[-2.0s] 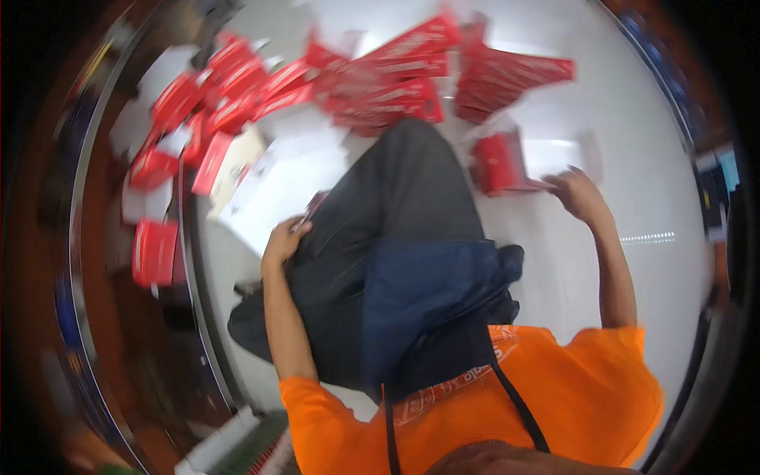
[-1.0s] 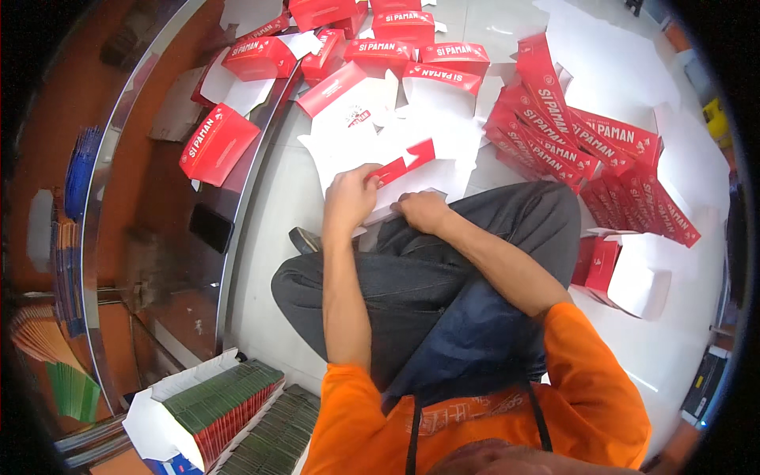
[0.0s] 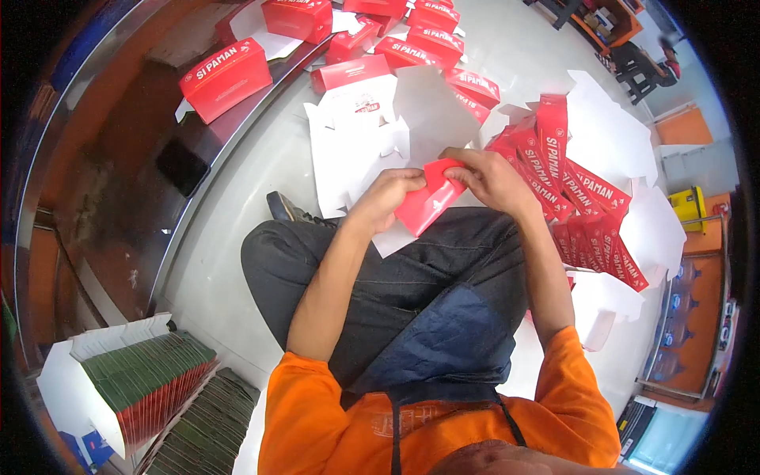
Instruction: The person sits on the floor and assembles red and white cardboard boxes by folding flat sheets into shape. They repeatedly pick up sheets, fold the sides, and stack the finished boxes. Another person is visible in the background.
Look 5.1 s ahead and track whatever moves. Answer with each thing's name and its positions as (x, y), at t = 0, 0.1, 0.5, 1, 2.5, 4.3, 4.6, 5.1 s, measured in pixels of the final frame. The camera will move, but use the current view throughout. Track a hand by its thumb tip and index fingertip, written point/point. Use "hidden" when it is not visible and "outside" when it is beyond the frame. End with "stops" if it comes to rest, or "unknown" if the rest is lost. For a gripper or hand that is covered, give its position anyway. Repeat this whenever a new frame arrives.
red and white cardboard box: (425, 172) (421, 178) (395, 171) (369, 143) (390, 186) (365, 124) (456, 161) (607, 291)
left hand: (423, 180)/(434, 180) (420, 182)/(433, 180) (387, 135)/(398, 128) (392, 137)/(388, 118) (398, 186)/(403, 183) (386, 137)/(379, 123) (401, 192)/(419, 182) (407, 190)/(412, 165)
right hand: (452, 173)/(449, 158) (447, 178)/(439, 159) (415, 201)/(413, 153) (412, 176)/(409, 140) (430, 181)/(434, 168) (398, 166)/(406, 136) (458, 229)/(488, 150) (569, 334)/(569, 323)

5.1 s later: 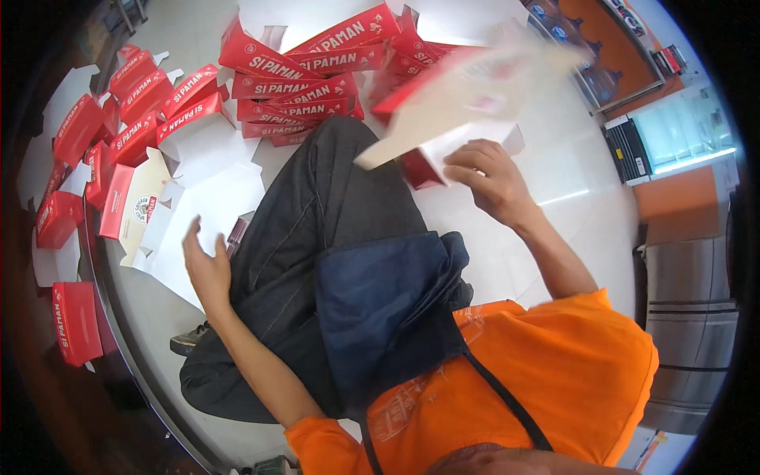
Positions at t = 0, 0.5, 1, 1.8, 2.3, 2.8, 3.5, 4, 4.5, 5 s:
red and white cardboard box: (457, 101) (456, 125) stops
red and white cardboard box: (202, 232) (202, 232) (205, 230) (177, 252) (200, 269) (215, 281) (168, 271) (153, 240) (160, 241) (154, 295)
left hand: (216, 240)/(197, 223) (226, 254)/(218, 250) (207, 259)/(209, 249) (157, 283)/(145, 276) (189, 297)/(195, 290) (201, 284)/(205, 275) (128, 258)/(130, 249) (137, 235)/(127, 230) (150, 235)/(133, 226) (215, 309)/(197, 285)
right hand: (466, 176)/(450, 171) (459, 148)/(456, 125) (235, 224)/(224, 214) (201, 258)/(179, 227) (191, 234)/(187, 225) (211, 270)/(195, 263) (209, 301)/(162, 266) (194, 248)/(159, 216) (191, 234)/(164, 186) (191, 238)/(187, 249)

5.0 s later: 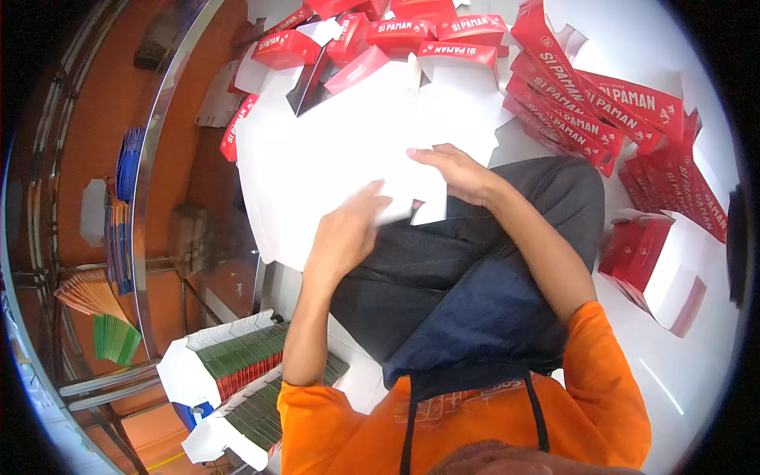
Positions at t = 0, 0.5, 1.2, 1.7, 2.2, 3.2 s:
red and white cardboard box: (344, 160) (361, 206) (361, 216) (383, 159) (370, 162) (369, 149)
left hand: (386, 219)/(387, 191) (375, 218)/(379, 216) (367, 211)/(380, 208) (374, 135)/(376, 122) (330, 102)/(343, 102) (363, 122)/(360, 111)
right hand: (411, 155)/(400, 156) (404, 204)/(400, 182) (390, 209)/(372, 181) (398, 187)/(393, 136) (410, 196)/(386, 164) (407, 172)/(392, 141)

